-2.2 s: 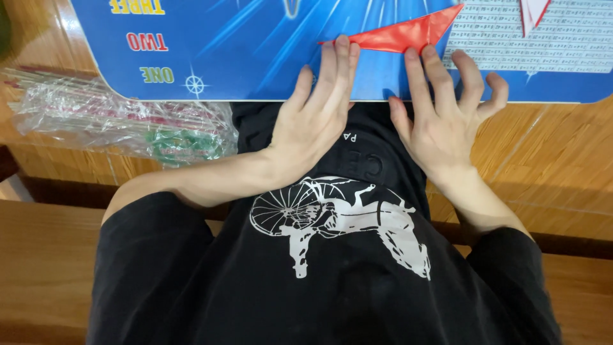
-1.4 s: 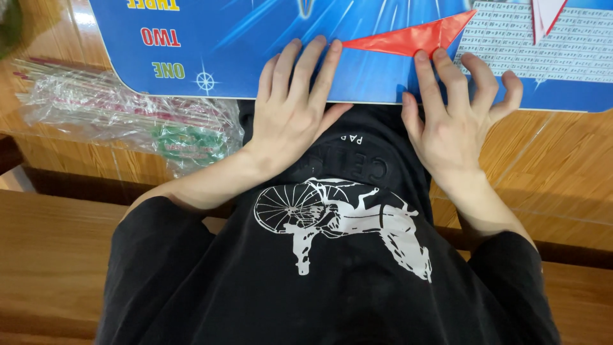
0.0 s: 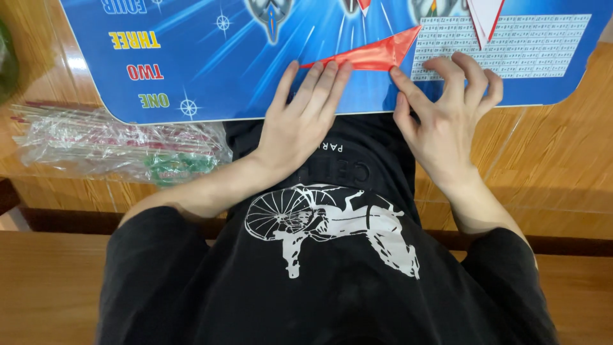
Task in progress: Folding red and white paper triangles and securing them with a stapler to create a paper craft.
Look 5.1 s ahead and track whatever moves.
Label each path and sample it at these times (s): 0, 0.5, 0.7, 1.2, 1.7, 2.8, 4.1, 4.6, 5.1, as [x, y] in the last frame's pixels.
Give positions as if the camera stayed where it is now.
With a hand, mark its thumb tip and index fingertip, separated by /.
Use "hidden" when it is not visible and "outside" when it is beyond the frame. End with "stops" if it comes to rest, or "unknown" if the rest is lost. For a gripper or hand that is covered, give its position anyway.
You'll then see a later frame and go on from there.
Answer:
red folded paper triangle: [375, 55] [378, 68] [388, 62] [405, 47] [419, 10] [412, 42] [456, 3] [471, 3] [475, 9]
left hand: [325, 106]/[345, 64] [344, 116]/[326, 57] [368, 88]/[368, 57] [394, 71]/[393, 15] [409, 24]/outside [407, 43]/[405, 18] [415, 64]/[407, 47] [410, 64]/[410, 44] [416, 85]/[412, 66]
right hand: [403, 96]/[395, 79] [403, 96]/[398, 82] [399, 87]/[407, 73] [409, 71]/[419, 62] [413, 37]/[445, 12] [402, 39]/[425, 24] [440, 48]/[490, 17] [433, 49]/[489, 48] [443, 55]/outside

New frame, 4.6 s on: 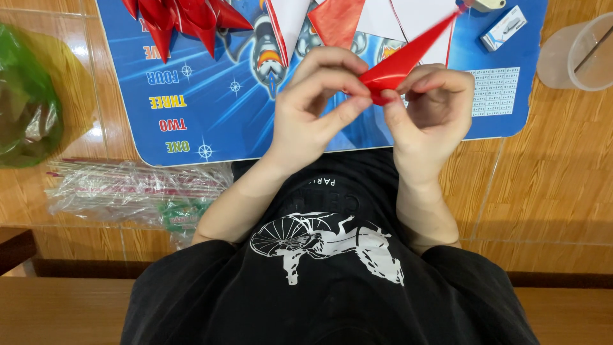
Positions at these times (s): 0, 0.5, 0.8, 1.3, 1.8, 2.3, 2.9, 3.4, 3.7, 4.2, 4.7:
red folded paper triangle: [400, 63] [403, 67] [410, 69] [403, 62] [405, 67] [412, 69] [416, 75] [413, 76] [419, 82] [387, 73] [392, 71]
left hand: [365, 103]/[363, 90] [371, 116]/[365, 103] [377, 122]/[369, 105] [364, 98]/[359, 87] [369, 103]/[368, 77] [366, 100]/[365, 81] [370, 103]/[370, 83] [370, 104]/[368, 86] [371, 104]/[371, 86] [340, 75]/[355, 71] [346, 76]/[362, 70]
right hand: [385, 93]/[421, 91] [390, 96]/[417, 57] [398, 99]/[412, 71] [383, 106]/[389, 85] [382, 92]/[383, 89] [380, 93]/[384, 87] [386, 93]/[385, 92] [390, 93]/[386, 94] [397, 94]/[393, 92] [345, 115]/[371, 88] [385, 77]/[403, 48]

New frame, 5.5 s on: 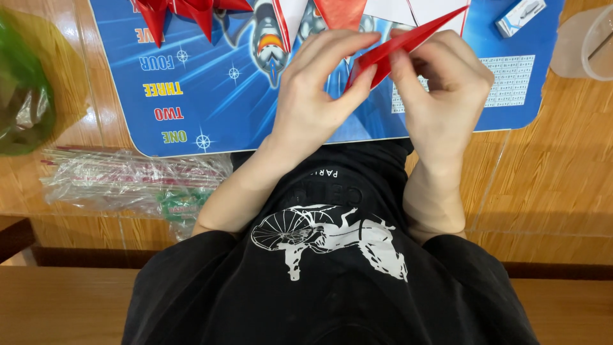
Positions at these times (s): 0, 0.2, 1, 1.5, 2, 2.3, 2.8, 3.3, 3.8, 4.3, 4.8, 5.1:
red folded paper triangle: [393, 50] [383, 48] [370, 57] [370, 70] [385, 76] [392, 33] [384, 31] [381, 65] [398, 78] [408, 63] [449, 59] [455, 53]
left hand: [371, 73]/[372, 41] [366, 66]/[370, 39] [345, 41]/[343, 29] [348, 39]/[351, 31] [355, 65]/[354, 50] [374, 51]/[370, 31] [377, 23]/[361, 7] [384, 29]/[394, 0] [366, 63]/[376, 47] [368, 73]/[376, 54] [389, 84]/[396, 58] [391, 78]/[397, 53]
right hand: [396, 50]/[401, 42] [380, 59]/[391, 42] [394, 72]/[407, 51] [390, 64]/[394, 53] [408, 62]/[415, 50] [404, 31]/outside [400, 26]/[415, 11] [400, 32]/[409, 18] [417, 54]/[428, 42] [468, 83]/[484, 54] [407, 77]/[409, 70] [410, 78]/[408, 65]

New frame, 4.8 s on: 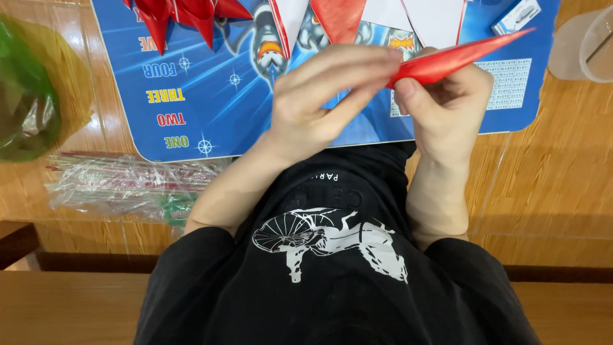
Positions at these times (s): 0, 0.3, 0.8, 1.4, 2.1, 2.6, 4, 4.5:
red folded paper triangle: [443, 62] [448, 56] [448, 63] [433, 72] [319, 94] [326, 56] [435, 68] [336, 11]
cream stapler: hidden hidden hidden hidden hidden hidden [410, 91] [455, 56]
left hand: [385, 86]/[391, 61] [387, 81]/[392, 56] [390, 97]/[392, 72] [374, 84]/[379, 63] [296, 66]/[313, 67] [296, 45]/[313, 36] [368, 75]/[372, 57] [301, 30]/[324, 21]
right hand: [403, 80]/[405, 73] [406, 81]/[404, 69] [426, 81]/[412, 80] [394, 87]/[404, 63] outside outside [390, 104]/[412, 55] [422, 72]/[449, 39]

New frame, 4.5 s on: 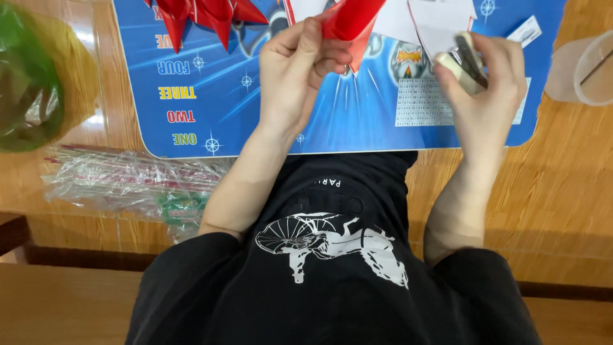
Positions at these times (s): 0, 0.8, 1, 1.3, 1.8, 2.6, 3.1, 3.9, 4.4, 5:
red folded paper triangle: [352, 16] [420, 61] [415, 62] [394, 59] [371, 63] [380, 49] [351, 49] [383, 34] [370, 41] [241, 14]
left hand: [318, 32]/[339, 25] [395, 80]/[396, 47] [390, 78]/[394, 50] [388, 71]/[389, 62] [359, 27]/[357, 46] [392, 93]/[384, 80] [374, 87]/[366, 89] [373, 92]/[361, 59] [364, 84]/[349, 73] [261, 46]/[248, 33]
right hand: [430, 81]/[457, 51] [408, 64]/[408, 57] [415, 54]/[413, 52] [415, 53]/[405, 43] [380, 100]/[381, 95] [386, 91]/[395, 71] [382, 98]/[392, 84] [391, 83]/[391, 79] [389, 85]/[377, 81] [381, 89]/[371, 86]

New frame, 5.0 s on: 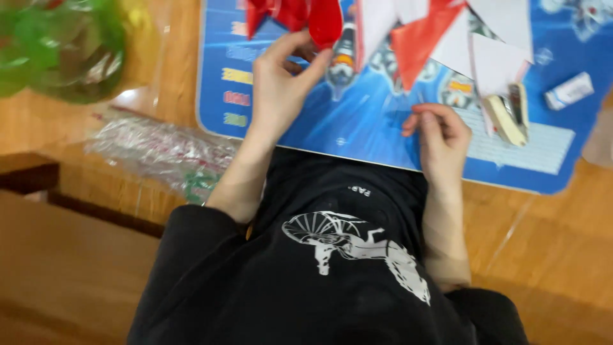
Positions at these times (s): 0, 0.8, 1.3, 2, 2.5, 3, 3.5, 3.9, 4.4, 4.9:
red folded paper triangle: [325, 21] [229, 15] stops
red paper triangle: [420, 42] [420, 42] [411, 65] [431, 66] [442, 69] [395, 124] [398, 131] [399, 136] [404, 141] [407, 146]
left hand: [326, 54]/[317, 40] [222, 27]/[207, 15] [359, 69]/[364, 57] [403, 81]/[406, 63] [401, 79]/[409, 53] [393, 107]/[400, 95] [384, 130]/[397, 118] [387, 153]/[399, 131] [383, 160]/[400, 140] [385, 165]/[397, 146]
right hand: [423, 115]/[414, 110] [410, 118]/[405, 111] [406, 87]/[414, 71] [420, 103]/[429, 81] [468, 97]/[462, 85] [425, 125]/[428, 116] [410, 133]/[413, 125] [411, 142]/[413, 135] [413, 150]/[416, 139] [411, 154]/[418, 145]

